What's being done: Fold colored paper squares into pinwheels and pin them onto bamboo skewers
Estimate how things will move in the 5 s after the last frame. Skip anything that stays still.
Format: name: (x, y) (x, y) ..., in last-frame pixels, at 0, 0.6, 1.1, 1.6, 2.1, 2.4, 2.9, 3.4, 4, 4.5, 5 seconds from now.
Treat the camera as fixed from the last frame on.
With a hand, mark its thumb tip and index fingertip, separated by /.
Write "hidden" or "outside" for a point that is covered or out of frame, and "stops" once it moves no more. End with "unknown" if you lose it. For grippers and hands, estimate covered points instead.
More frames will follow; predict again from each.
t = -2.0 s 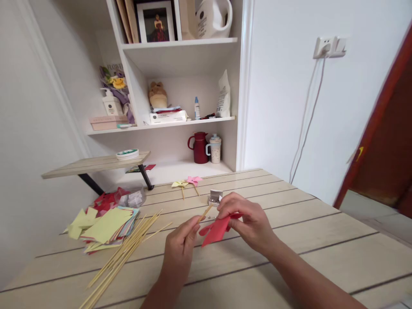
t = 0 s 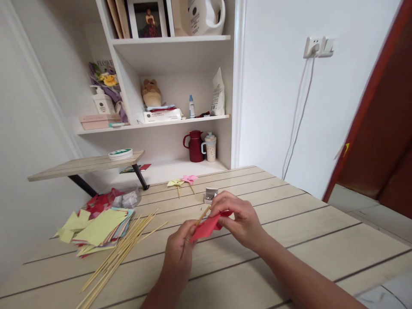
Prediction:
bamboo skewer: (199, 219) (192, 219) (189, 214) (199, 220) (201, 220) (194, 216) (195, 217) (203, 222) stops
left hand: (197, 228)/(204, 229) (191, 217)/(193, 223) (192, 217)/(194, 231) (200, 226)/(198, 244) (202, 230)/(200, 246) (193, 219)/(196, 234) (195, 220)/(195, 234) (199, 232)/(206, 232) (199, 232)/(205, 227) stops

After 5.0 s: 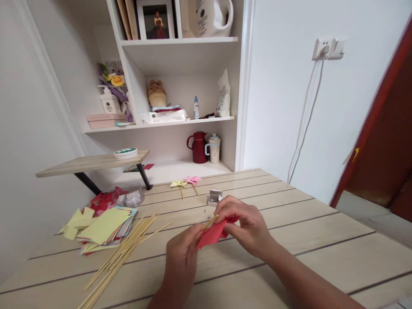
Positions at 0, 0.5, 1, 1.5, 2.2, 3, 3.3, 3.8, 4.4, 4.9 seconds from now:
red paper pinwheel: (214, 231) (216, 232) (212, 239) (213, 236) (217, 245) (214, 233) (214, 233) (214, 234) (214, 230) (194, 203)
bamboo skewer: (209, 225) (205, 227) (203, 230) (202, 232) (206, 232) (205, 225) (205, 227) (206, 226) (205, 224) (188, 233)
left hand: (203, 234)/(209, 229) (191, 237)/(198, 227) (189, 237)/(196, 230) (193, 237)/(195, 230) (196, 237)/(200, 230) (196, 232)/(199, 228) (197, 233)/(200, 228) (198, 233)/(200, 228) (197, 232)/(201, 229) (190, 214)/(194, 225)
right hand: (219, 222)/(216, 225) (218, 224)/(216, 225) (217, 230)/(227, 232) (215, 232)/(212, 225) (222, 225)/(216, 225) (217, 221)/(214, 213) (217, 222)/(216, 215) (217, 220)/(217, 220) (217, 217)/(214, 217) (227, 195)/(228, 177)

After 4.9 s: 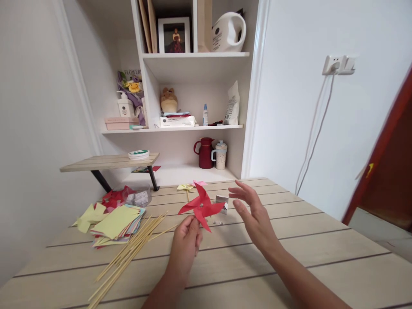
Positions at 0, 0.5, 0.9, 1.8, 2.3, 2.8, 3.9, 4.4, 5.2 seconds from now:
red paper pinwheel: (202, 206) (189, 208) (184, 206) (185, 203) (209, 169) (220, 171) (208, 182) stops
bamboo skewer: (196, 234) (190, 249) (191, 243) (196, 233) (214, 192) (225, 185) (213, 192) stops
left hand: (199, 216)/(201, 227) (195, 218)/(196, 223) (190, 216)/(191, 216) (191, 215)/(195, 216) (188, 218)/(192, 222) (207, 233)/(210, 241) (204, 231)/(211, 239) (204, 229)/(209, 236) (195, 243)/(198, 252)
right hand: (236, 200)/(236, 183) (209, 220)/(217, 232) (199, 250)/(198, 256) (200, 251)/(203, 254) (216, 208)/(219, 212) (223, 189)/(224, 189) (218, 190)/(223, 198) (225, 190)/(221, 195) (228, 198)/(225, 191)

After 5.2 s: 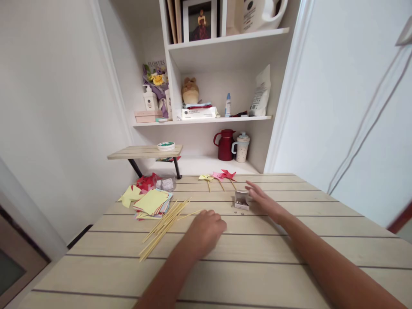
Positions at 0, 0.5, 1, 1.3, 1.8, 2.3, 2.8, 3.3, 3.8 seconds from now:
yellow paper square: (151, 202) (151, 202) (156, 198) (151, 202) (178, 190) (238, 213) (243, 208) (245, 210) (232, 205)
left hand: (219, 226)/(222, 234) (159, 204)/(158, 199) (160, 204)/(157, 205) (153, 198)/(155, 197) (179, 182)/(181, 182) (221, 204)/(219, 203) (220, 200)/(222, 200) (227, 205)/(232, 207) (219, 201)/(215, 202)
right hand: (251, 190)/(247, 183) (265, 184)/(260, 183) (248, 194)/(243, 195) (246, 196)/(241, 198) (238, 198)/(234, 185) (237, 204)/(234, 191) (245, 197)/(247, 185) (247, 197)/(247, 188) (241, 200)/(239, 189)

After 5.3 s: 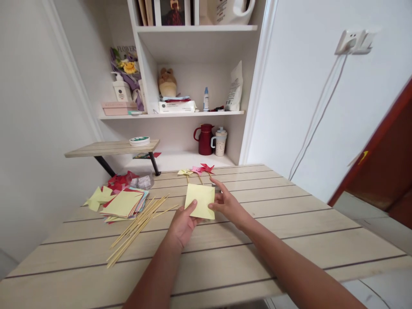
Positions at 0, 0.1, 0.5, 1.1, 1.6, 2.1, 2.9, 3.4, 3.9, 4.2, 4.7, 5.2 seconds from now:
yellow paper square: (200, 201) (200, 201) (200, 200) (202, 200) (198, 198) (201, 197) (198, 196) (207, 204) (212, 195) (207, 200) (206, 202) (197, 200)
left hand: (199, 200)/(200, 200) (199, 200)/(200, 200) (198, 199)/(199, 197) (201, 200)/(204, 198) (195, 197)/(198, 196) (202, 199)/(205, 199) (201, 201)/(200, 201) (209, 208)/(209, 206) (196, 195)/(201, 192) (208, 203)/(206, 201) (206, 202)/(205, 200) (196, 199)/(196, 197)

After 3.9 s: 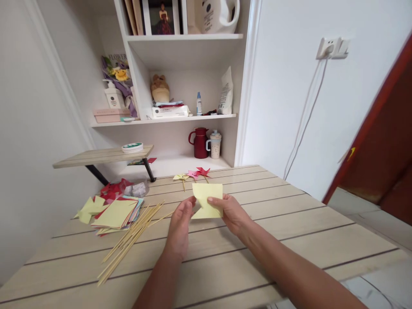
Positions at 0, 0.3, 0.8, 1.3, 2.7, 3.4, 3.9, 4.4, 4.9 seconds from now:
yellow paper square: (207, 200) (202, 205) (201, 208) (192, 206) (196, 206) (197, 207) (197, 203) (204, 207) (208, 203)
left hand: (190, 201)/(197, 197) (203, 209)/(202, 206) (201, 208)/(200, 205) (191, 205)/(191, 202) (198, 208)/(198, 207) (200, 209)/(199, 209) (196, 208)/(195, 211) (203, 213)/(204, 215) (193, 203)/(190, 195)
right hand: (208, 200)/(204, 196) (202, 205)/(202, 203) (201, 208)/(200, 204) (205, 201)/(207, 187) (200, 212)/(206, 216) (202, 212)/(208, 215) (204, 203)/(206, 198) (201, 212)/(206, 212) (207, 200)/(205, 199)

